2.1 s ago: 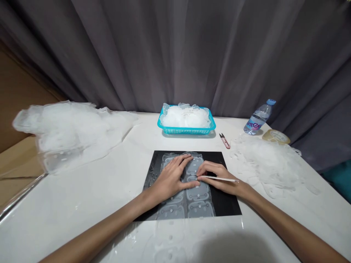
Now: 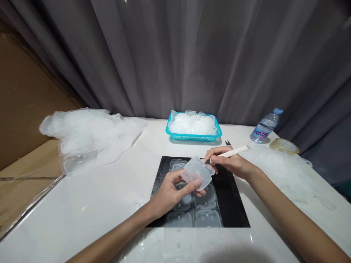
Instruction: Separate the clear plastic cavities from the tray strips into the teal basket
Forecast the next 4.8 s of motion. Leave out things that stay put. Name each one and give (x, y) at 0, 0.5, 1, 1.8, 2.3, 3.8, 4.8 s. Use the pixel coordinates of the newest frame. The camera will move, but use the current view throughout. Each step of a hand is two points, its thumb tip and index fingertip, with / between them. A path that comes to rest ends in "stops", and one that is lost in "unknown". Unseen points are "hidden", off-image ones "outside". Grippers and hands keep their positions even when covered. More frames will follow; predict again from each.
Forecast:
white craft knife: (228, 154) (229, 152) (227, 152) (227, 156) (229, 129) (217, 167) (221, 159)
clear plastic tray strip: (192, 212) (192, 212) (192, 212) (192, 212) (191, 209) (191, 210) (195, 201)
clear plastic cavity piece: (197, 173) (198, 171) (198, 168) (197, 175) (209, 122) hidden hidden
left hand: (201, 181)/(202, 187) (191, 167)/(201, 188) (190, 165)/(196, 184) (197, 178)/(196, 184) (195, 191)/(190, 169) (186, 200)/(184, 166) (186, 189)/(184, 162)
right hand: (211, 159)/(205, 164) (211, 157)/(206, 162) (209, 157)/(205, 161) (208, 163)/(203, 167) (211, 118)/(207, 121) (199, 175)/(202, 178) (210, 153)/(212, 158)

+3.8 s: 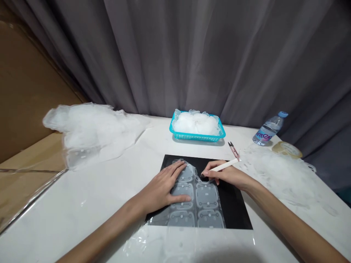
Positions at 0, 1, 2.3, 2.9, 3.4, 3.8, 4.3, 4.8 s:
white craft knife: (222, 167) (224, 159) (207, 182) (206, 190) (242, 122) (225, 149) (234, 156) (236, 169)
clear plastic tray strip: (195, 209) (199, 200) (197, 203) (197, 204) (196, 204) (198, 201) stops
clear plastic cavity piece: (185, 173) (185, 173) (185, 173) (184, 166) (222, 114) (189, 163) (192, 169) (198, 169)
left hand: (189, 199)/(187, 165) (189, 188)/(188, 160) (188, 190)/(185, 189) (186, 189)/(185, 189) (187, 191)/(185, 194) (193, 187)/(190, 164) (183, 177)/(190, 178) (184, 176)/(187, 176)
right hand: (203, 174)/(206, 178) (213, 153)/(215, 158) (190, 179)/(190, 179) (189, 178)/(186, 172) (230, 112)/(224, 117) (204, 158)/(199, 162) (210, 171)/(203, 168) (204, 176)/(206, 177)

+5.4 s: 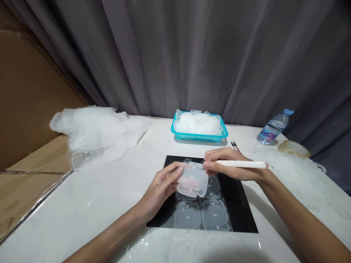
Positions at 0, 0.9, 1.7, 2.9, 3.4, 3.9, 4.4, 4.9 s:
white craft knife: (237, 164) (232, 162) (230, 145) (238, 191) (235, 191) (235, 191) (239, 197) (234, 197)
clear plastic cavity piece: (192, 180) (194, 178) (204, 106) hidden hidden hidden hidden hidden
left hand: (184, 168)/(191, 168) (177, 165)/(193, 165) (190, 195)/(191, 175) (193, 171)/(194, 161) (214, 201)/(210, 171) stops
right hand: (203, 169)/(211, 179) (203, 166)/(210, 174) (205, 107)/(205, 113) (216, 191)/(217, 191) (213, 190)/(214, 189) (215, 191)/(215, 190) (217, 189)/(217, 192) (213, 190)/(215, 189)

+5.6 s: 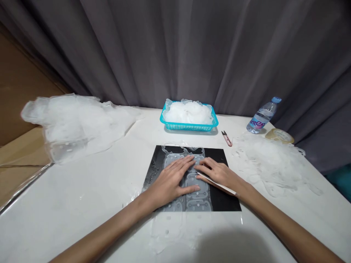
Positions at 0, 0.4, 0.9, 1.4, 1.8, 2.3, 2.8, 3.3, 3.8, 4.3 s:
white craft knife: (217, 184) (243, 120) (220, 143) (228, 139) (228, 149) (221, 152) (219, 152) (219, 150) (219, 119) hidden
clear plastic cavity piece: (196, 163) (222, 115) (182, 161) (183, 165) (185, 167) (185, 167) (183, 168) (184, 166) (208, 103) hidden
left hand: (200, 189)/(197, 161) (198, 189)/(191, 152) (187, 176)/(189, 161) (188, 171)/(189, 182) (188, 172)/(189, 182) (180, 161)/(188, 184) (174, 157)/(189, 184) (171, 156)/(188, 184) (179, 161)/(186, 158) (179, 163)/(187, 162)
right hand: (197, 177)/(195, 170) (232, 109)/(229, 116) (194, 152)/(196, 158) (204, 147)/(199, 146) (194, 154)/(199, 162) (192, 159)/(196, 164) (192, 159)/(196, 164) (193, 158)/(197, 162) (212, 101)/(211, 107) (184, 118)/(188, 121)

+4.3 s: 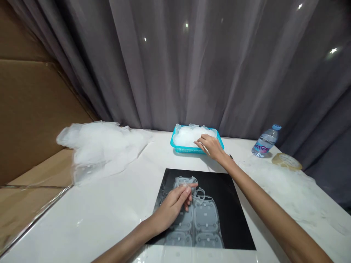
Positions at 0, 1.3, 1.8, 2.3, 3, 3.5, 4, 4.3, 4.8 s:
white craft knife: hidden (221, 166) (210, 198) (210, 204) (216, 220) (215, 199) (217, 174) (223, 171) (214, 186)
clear plastic cavity piece: (185, 183) (185, 183) (185, 183) (185, 183) (184, 192) (190, 180) (183, 184) (180, 187) (177, 184)
left hand: (192, 188)/(199, 186) (190, 203)/(190, 183) (189, 211)/(188, 193) (190, 212)/(188, 194) (188, 213)/(189, 193) (188, 213)/(188, 171) (188, 201)/(185, 164) (189, 186)/(186, 187) (184, 177)/(180, 178)
right hand: (195, 141)/(199, 144) (208, 165)/(214, 164) (192, 205)/(194, 204) (192, 206)/(193, 206) (192, 205)/(196, 208) (203, 173)/(200, 176) (193, 180)/(194, 184) (198, 169)/(194, 173) (192, 186)/(194, 189)

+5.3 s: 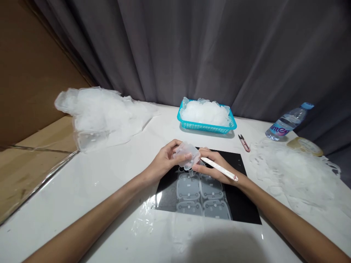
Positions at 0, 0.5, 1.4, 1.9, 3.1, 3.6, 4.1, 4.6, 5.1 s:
white craft knife: (219, 168) (218, 168) (218, 168) (223, 169) (243, 176) (258, 187) (261, 187) (266, 191) (262, 186)
clear plastic cavity piece: (187, 156) (186, 160) (184, 165) (186, 170) (197, 169) (201, 175) (204, 179) (203, 177) (206, 186)
left hand: (192, 155)/(187, 151) (193, 164)/(190, 160) (193, 165)/(192, 164) (196, 164)/(190, 166) (194, 166)/(197, 167) (198, 170)/(195, 174) (198, 176)/(201, 176) (198, 177)/(201, 177) (200, 173)/(198, 176)
right hand: (192, 167)/(197, 168) (198, 167)/(203, 168) (196, 170)/(197, 169) (197, 168)/(200, 172) (205, 167)/(203, 167) (213, 172)/(211, 177) (216, 173)/(214, 178) (216, 175)/(215, 179) (212, 175)/(211, 177)

